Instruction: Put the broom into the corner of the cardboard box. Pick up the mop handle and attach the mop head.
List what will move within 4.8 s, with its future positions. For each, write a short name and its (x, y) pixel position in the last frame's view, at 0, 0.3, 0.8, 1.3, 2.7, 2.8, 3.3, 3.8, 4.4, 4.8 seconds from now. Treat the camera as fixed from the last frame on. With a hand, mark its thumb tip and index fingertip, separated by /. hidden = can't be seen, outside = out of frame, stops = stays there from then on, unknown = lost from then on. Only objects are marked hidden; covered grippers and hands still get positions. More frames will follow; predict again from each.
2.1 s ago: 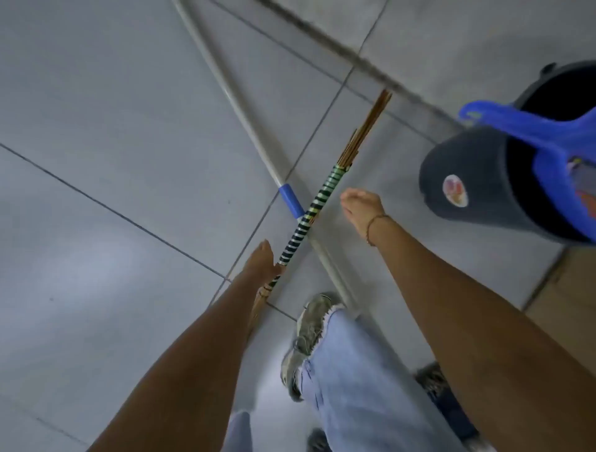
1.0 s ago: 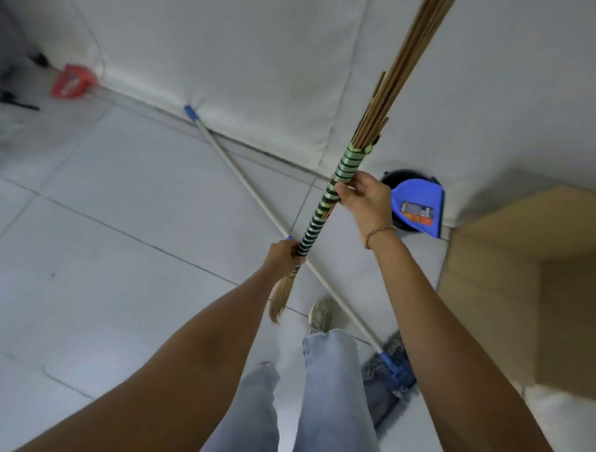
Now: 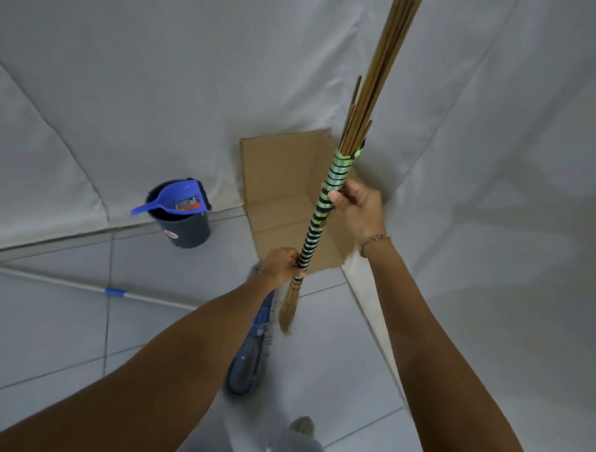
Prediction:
stick broom with striped wrap: (323, 207) (349, 206) (333, 164) (320, 135) (317, 154) stops
left hand: (307, 275)/(300, 265) (342, 270)/(335, 262) (330, 200)/(325, 196) (319, 151)/(316, 151) (302, 165)/(298, 165) (302, 160)/(297, 159) (308, 182)/(300, 180) (319, 246)/(310, 252) (201, 348)/(199, 351) (56, 364)/(57, 357)
right hand: (328, 197)/(326, 185) (374, 191)/(372, 179) (358, 126)/(357, 119) (342, 86)/(342, 79) (323, 131)/(322, 134) (322, 140)/(319, 143) (335, 173)/(336, 174) (362, 233)/(366, 245) (248, 312)/(252, 313) (137, 324)/(141, 333)

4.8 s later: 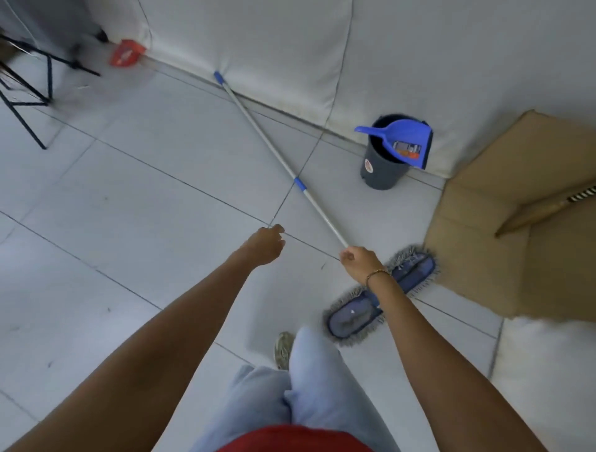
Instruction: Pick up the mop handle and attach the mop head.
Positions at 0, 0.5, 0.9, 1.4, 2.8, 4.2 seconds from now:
blue flat mop with white handle: (300, 185) (300, 185) (300, 185) (300, 185) (355, 64) outside
left hand: (280, 241)/(279, 233) (273, 156)/(273, 164) (272, 134)/(274, 141) (278, 125)/(280, 135) outside outside
right hand: (344, 257)/(340, 265) (325, 172)/(322, 179) (316, 156)/(314, 164) (313, 162)/(311, 168) (350, 130)/(354, 129) (544, 145)/(546, 146)

